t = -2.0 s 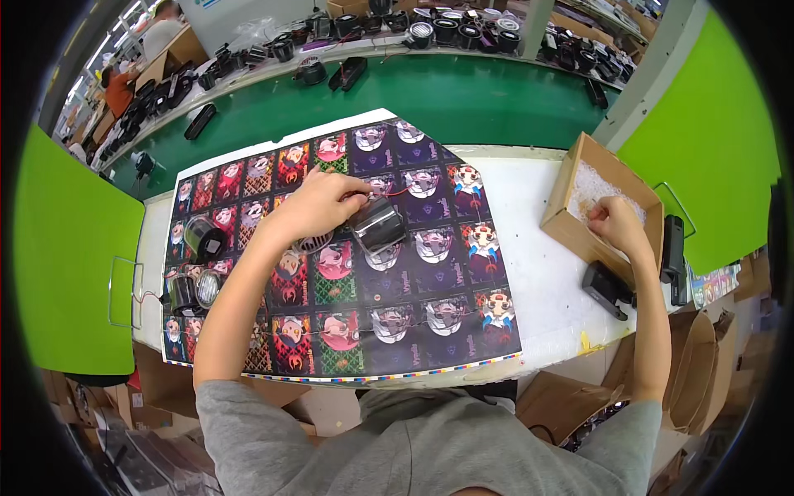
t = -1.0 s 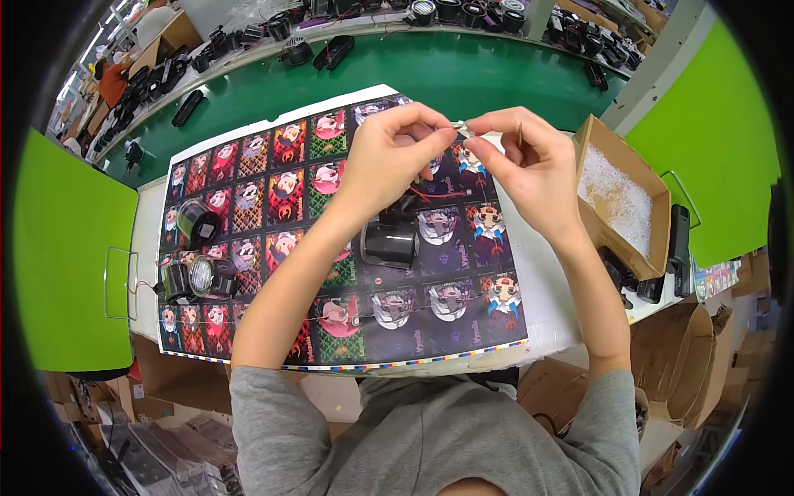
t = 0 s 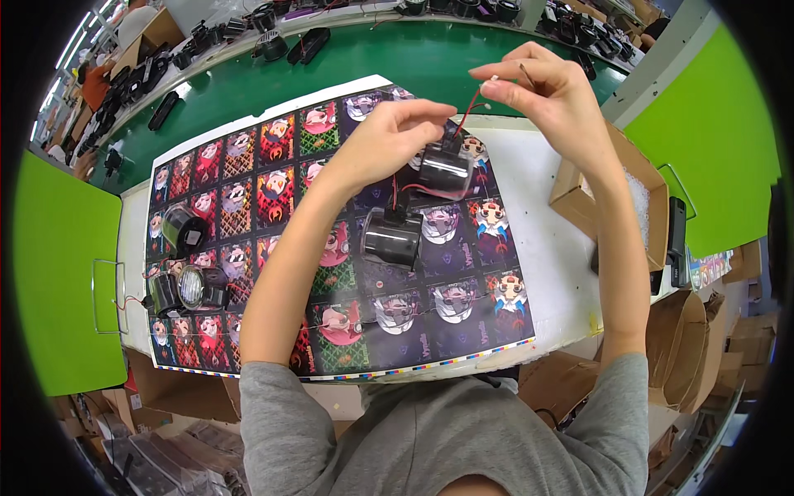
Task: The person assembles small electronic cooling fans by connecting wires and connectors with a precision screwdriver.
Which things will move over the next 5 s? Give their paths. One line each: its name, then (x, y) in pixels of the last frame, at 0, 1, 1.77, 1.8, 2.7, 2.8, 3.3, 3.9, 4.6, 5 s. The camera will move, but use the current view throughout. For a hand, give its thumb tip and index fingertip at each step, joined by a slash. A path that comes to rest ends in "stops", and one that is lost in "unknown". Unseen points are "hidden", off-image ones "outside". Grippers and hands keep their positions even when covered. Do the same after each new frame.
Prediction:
black cylindrical housing with red wires: (445, 170) (462, 166) (462, 168) (462, 169) (444, 175) (444, 173) (454, 173) (455, 167) (443, 176) (434, 158)
thin screwdriver with blue handle: (530, 79) (497, 105) (504, 137) (505, 137) (498, 139) (498, 139) (494, 141) hidden hidden hidden
left hand: (441, 127)/(454, 113) (466, 143)/(467, 125) (458, 136)/(464, 129) (457, 136)/(463, 130) (441, 133)/(448, 127) (442, 131)/(448, 124) (454, 134)/(460, 125) (457, 119)/(467, 123) (462, 139)/(464, 130) (448, 114)/(451, 117)
right hand: (487, 88)/(481, 74) (471, 116)/(467, 111) (473, 139)/(464, 123) (473, 139)/(465, 123) (457, 139)/(460, 131) (460, 138)/(462, 127) (469, 141)/(476, 137) (485, 129)/(481, 134) (600, 197)/(606, 195) (609, 191)/(611, 189)

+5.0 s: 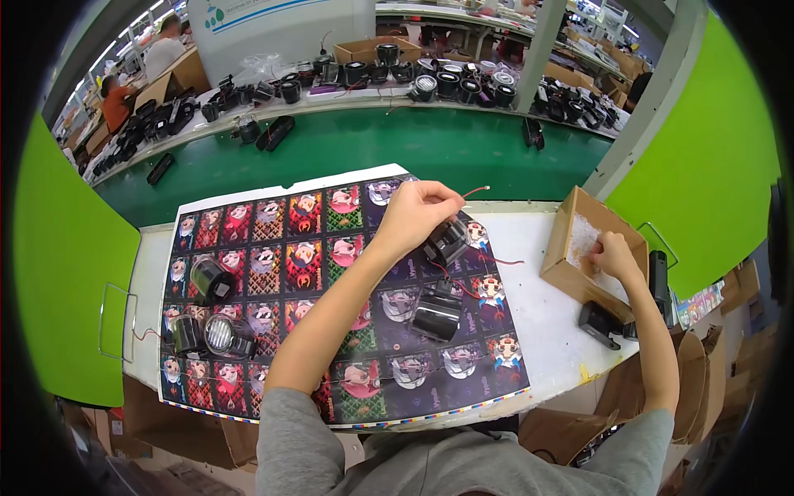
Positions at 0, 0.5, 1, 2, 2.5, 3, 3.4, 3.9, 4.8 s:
black cylindrical housing with red wires: (444, 239) (436, 236) (438, 236) (452, 237) (461, 245) (458, 249) (458, 250) (459, 254) (458, 247)
thin screwdriver with blue handle: hidden hidden (500, 168) (507, 158) (508, 213) (497, 217) hidden hidden hidden
left hand: (457, 202)/(459, 204) (458, 185)/(460, 189) (458, 182)/(462, 183) (460, 232)/(474, 210) (463, 221)/(474, 207) stops
right hand: (594, 256)/(596, 254) (593, 203)/(597, 205) (473, 165)/(472, 145) (479, 159)/(479, 161) (486, 202)/(480, 188) (473, 216)/(466, 212) (476, 222)/(474, 209) (478, 227)/(480, 213) (497, 208)/(488, 204)

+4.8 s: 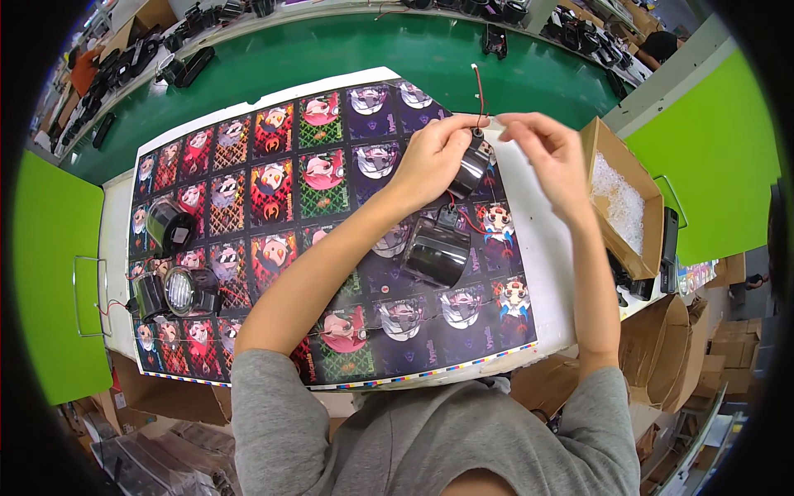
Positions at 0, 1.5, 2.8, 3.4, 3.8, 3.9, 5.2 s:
black cylindrical housing with red wires: (469, 169) (329, 9) stops
black cylindrical housing with red wires: (437, 249) (433, 240) (439, 228) (445, 226) (489, 197) (494, 193) (495, 199)
thin screwdriver with blue handle: hidden hidden (557, 162) (558, 160) (569, 119) (572, 119) (539, 163)
left hand: (470, 132)/(480, 119) (418, 281)/(422, 181) (505, 158)/(506, 162) (510, 154)/(492, 131) (490, 180)/(500, 155) (500, 173)/(504, 151) (500, 169)/(504, 156)
right hand: (513, 127)/(501, 120) (620, 207)/(625, 206) (523, 170)/(521, 158) (531, 157)/(524, 123) (540, 112)/(548, 85) (542, 113)/(554, 80) (515, 163)/(509, 160)

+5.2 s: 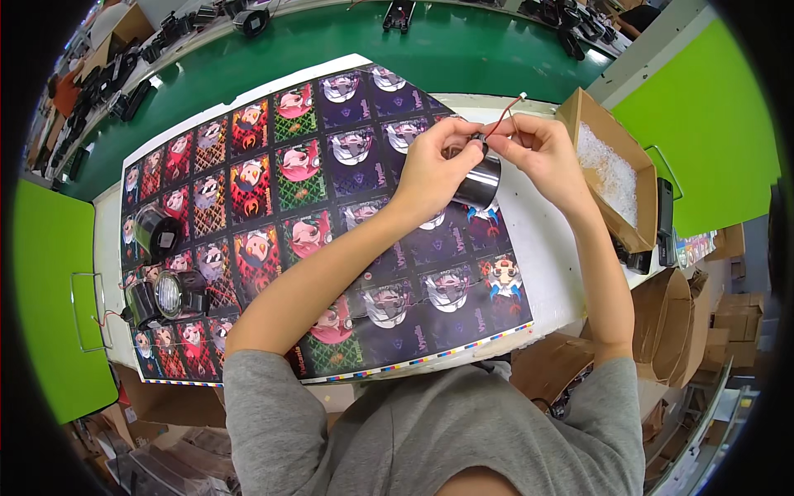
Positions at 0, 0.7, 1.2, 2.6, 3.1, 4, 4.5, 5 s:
left hand: (479, 146)/(483, 133) (474, 142)/(480, 134) (476, 146)/(479, 136) (447, 122)/(471, 132) (476, 147)/(473, 142) stops
right hand: (494, 138)/(488, 136) (493, 137)/(489, 139) (491, 140)/(487, 142) (484, 148)/(479, 144) (482, 150)/(481, 146) (491, 159)/(495, 146) stops

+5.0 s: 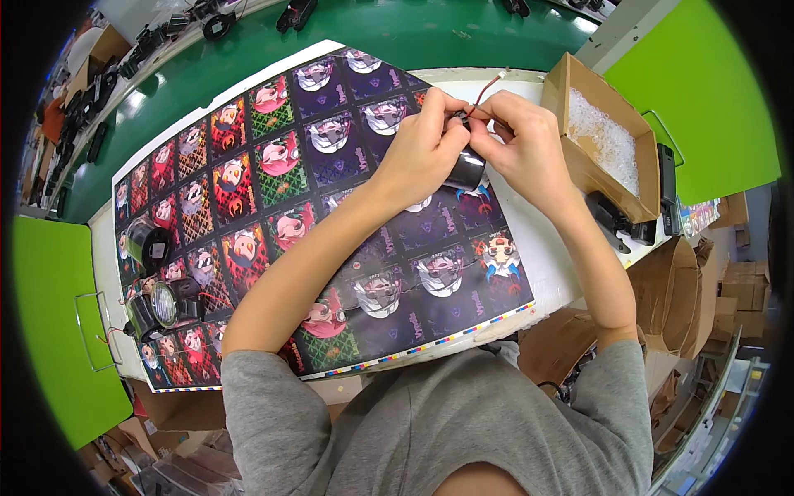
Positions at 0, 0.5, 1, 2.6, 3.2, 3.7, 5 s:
left hand: (459, 122)/(457, 109) (461, 120)/(459, 109) (464, 123)/(462, 113) (452, 104)/(472, 112) (457, 102)/(471, 108) (466, 100)/(477, 122) (468, 108)/(477, 127)
right hand: (478, 126)/(483, 116) (479, 126)/(488, 116) (482, 127)/(491, 120) (498, 137)/(478, 120) (490, 114)/(473, 105) (492, 124)/(481, 116) (496, 140)/(481, 125)

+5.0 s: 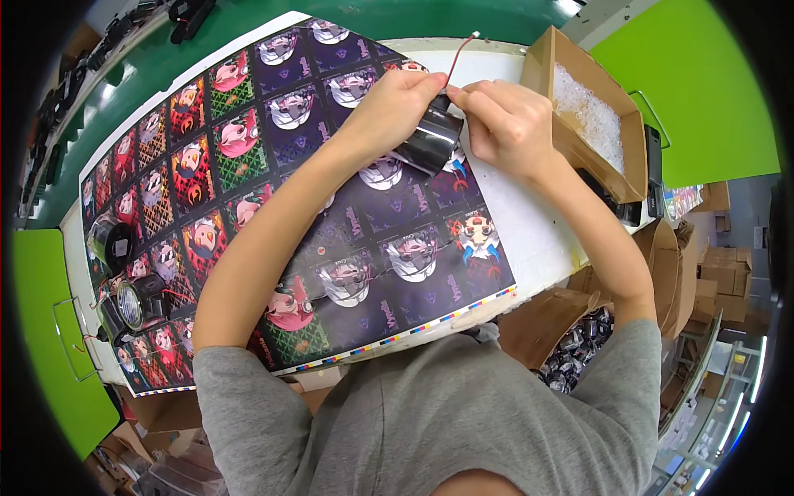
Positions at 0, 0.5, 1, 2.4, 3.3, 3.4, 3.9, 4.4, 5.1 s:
right hand: (473, 111)/(456, 96) (471, 110)/(463, 101) (467, 112)/(462, 105) (476, 101)/(462, 96) (485, 107)/(477, 99) (479, 108)/(474, 99) (476, 118)/(468, 104) (469, 93)/(469, 97) (467, 104)/(465, 106)

